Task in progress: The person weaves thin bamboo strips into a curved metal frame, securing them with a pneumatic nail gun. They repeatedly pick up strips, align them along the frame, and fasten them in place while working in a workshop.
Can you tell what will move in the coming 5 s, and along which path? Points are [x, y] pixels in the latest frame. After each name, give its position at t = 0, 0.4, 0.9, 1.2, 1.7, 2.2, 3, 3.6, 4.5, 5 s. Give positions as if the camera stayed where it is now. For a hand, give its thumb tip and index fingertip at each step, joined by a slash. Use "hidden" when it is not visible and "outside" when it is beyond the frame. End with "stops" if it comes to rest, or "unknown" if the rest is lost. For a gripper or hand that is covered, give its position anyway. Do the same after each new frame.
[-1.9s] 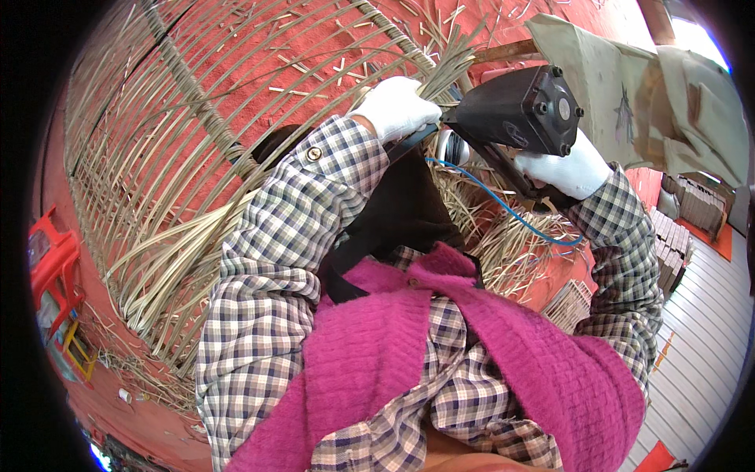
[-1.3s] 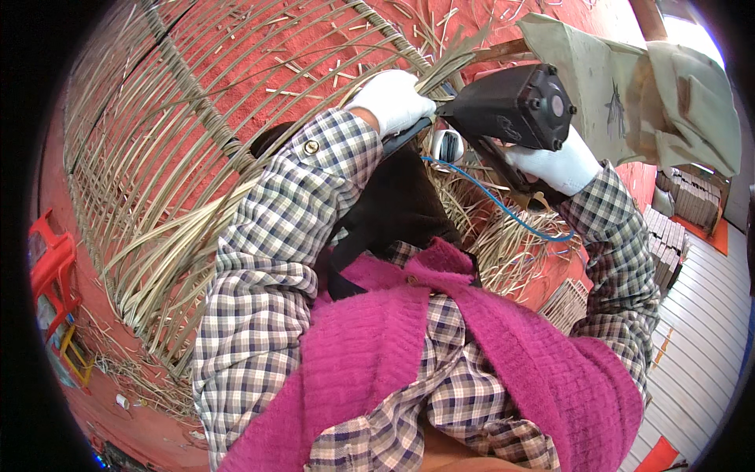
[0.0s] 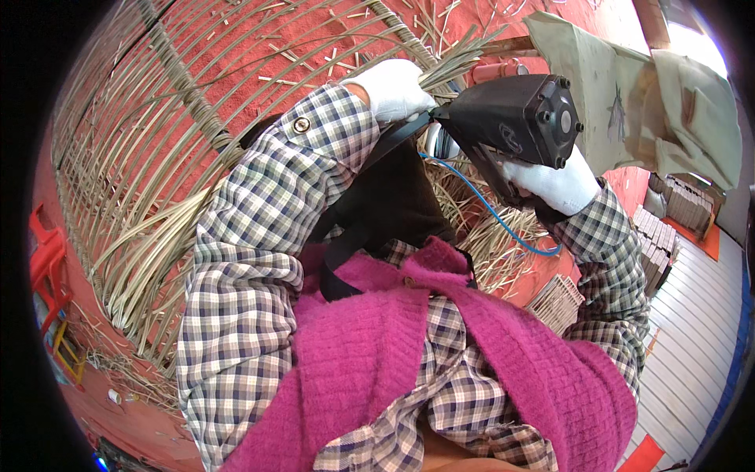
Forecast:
black pneumatic nail gun: [514, 122] [514, 120] [519, 121] [501, 110] [573, 134] [594, 117] [621, 147] [621, 147] [621, 147] [604, 130]
bundle of thin bamboo strips: [439, 73] [438, 71] [444, 65] [435, 74] [342, 30] [363, 116] [422, 48] [420, 42] [474, 68] [473, 64]
single thin bamboo strip: hidden hidden hidden hidden hidden hidden hidden [374, 146] [386, 165] [380, 169]
left hand: [444, 110]/[417, 107] [443, 105]/[422, 101] [437, 95]/[418, 87] [427, 102]/[416, 100] [371, 45]/[365, 57] [361, 147]/[356, 144] [441, 66]/[438, 98] [440, 76]/[420, 85] [450, 87]/[430, 81] [451, 88]/[435, 73]
right hand: [504, 171]/[500, 148] [504, 169]/[500, 147] [509, 167]/[503, 141] [499, 155]/[492, 135] [555, 150]/[559, 143] [587, 132]/[600, 124] [533, 111]/[523, 91] [465, 91]/[470, 82] [533, 139]/[531, 126] [592, 140]/[602, 135]

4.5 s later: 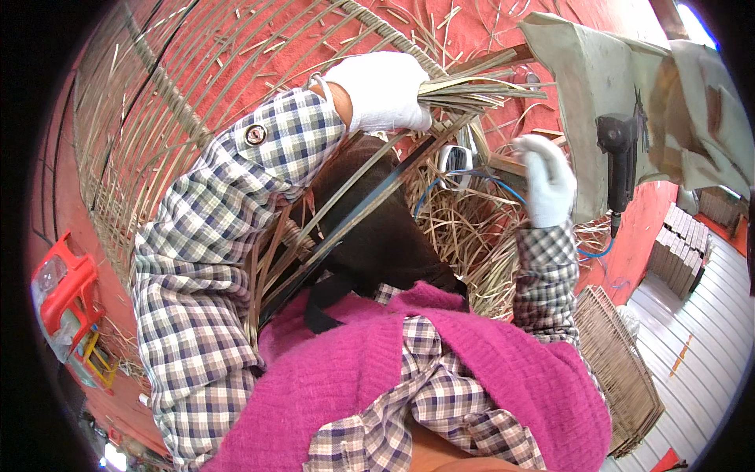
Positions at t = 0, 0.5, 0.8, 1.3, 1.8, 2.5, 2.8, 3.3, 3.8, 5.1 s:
black pneumatic nail gun: [618, 153] [612, 132] [609, 158] [520, 152] [515, 148] [514, 149] [510, 149] [499, 126] [524, 138] [523, 171]
bundle of thin bamboo strips: [446, 92] [446, 88] [451, 89] [466, 97] [469, 98] [472, 94] [473, 95] [472, 92] [462, 22] [428, 75]
single thin bamboo strip: [363, 203] [345, 214] [349, 210] [333, 224] stops
left hand: [422, 117]/[405, 112] [425, 117]/[412, 102] [426, 112]/[412, 103] [437, 118]/[424, 104] [434, 113]/[423, 102] [438, 109]/[426, 99] [439, 108]/[427, 99] [437, 110]/[428, 99] [466, 57]/[449, 64] [404, 113]/[388, 113]
right hand: [524, 155]/[522, 142] [601, 144]/[612, 137] [599, 196]/[600, 181] [537, 207]/[529, 145] [534, 208]/[526, 150] [532, 208]/[522, 154] [532, 209]/[519, 153] [518, 173]/[514, 159] [528, 186]/[524, 142] [521, 224]/[517, 195]

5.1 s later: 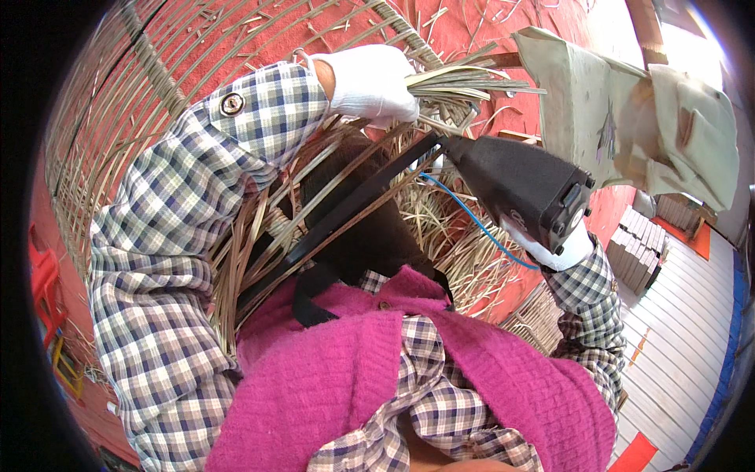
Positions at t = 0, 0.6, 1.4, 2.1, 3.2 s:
bundle of thin bamboo strips: [434, 83] [452, 86] [456, 103] [437, 95] [459, 111]
left hand: [406, 117]/[387, 114] [407, 97]/[403, 86] [412, 102]/[411, 92] [398, 128]/[379, 117] [408, 129]/[402, 116]
right hand: [504, 230]/[503, 204] [504, 230]/[504, 195] [510, 225]/[500, 184] [507, 221]/[500, 182] [509, 228]/[500, 198]

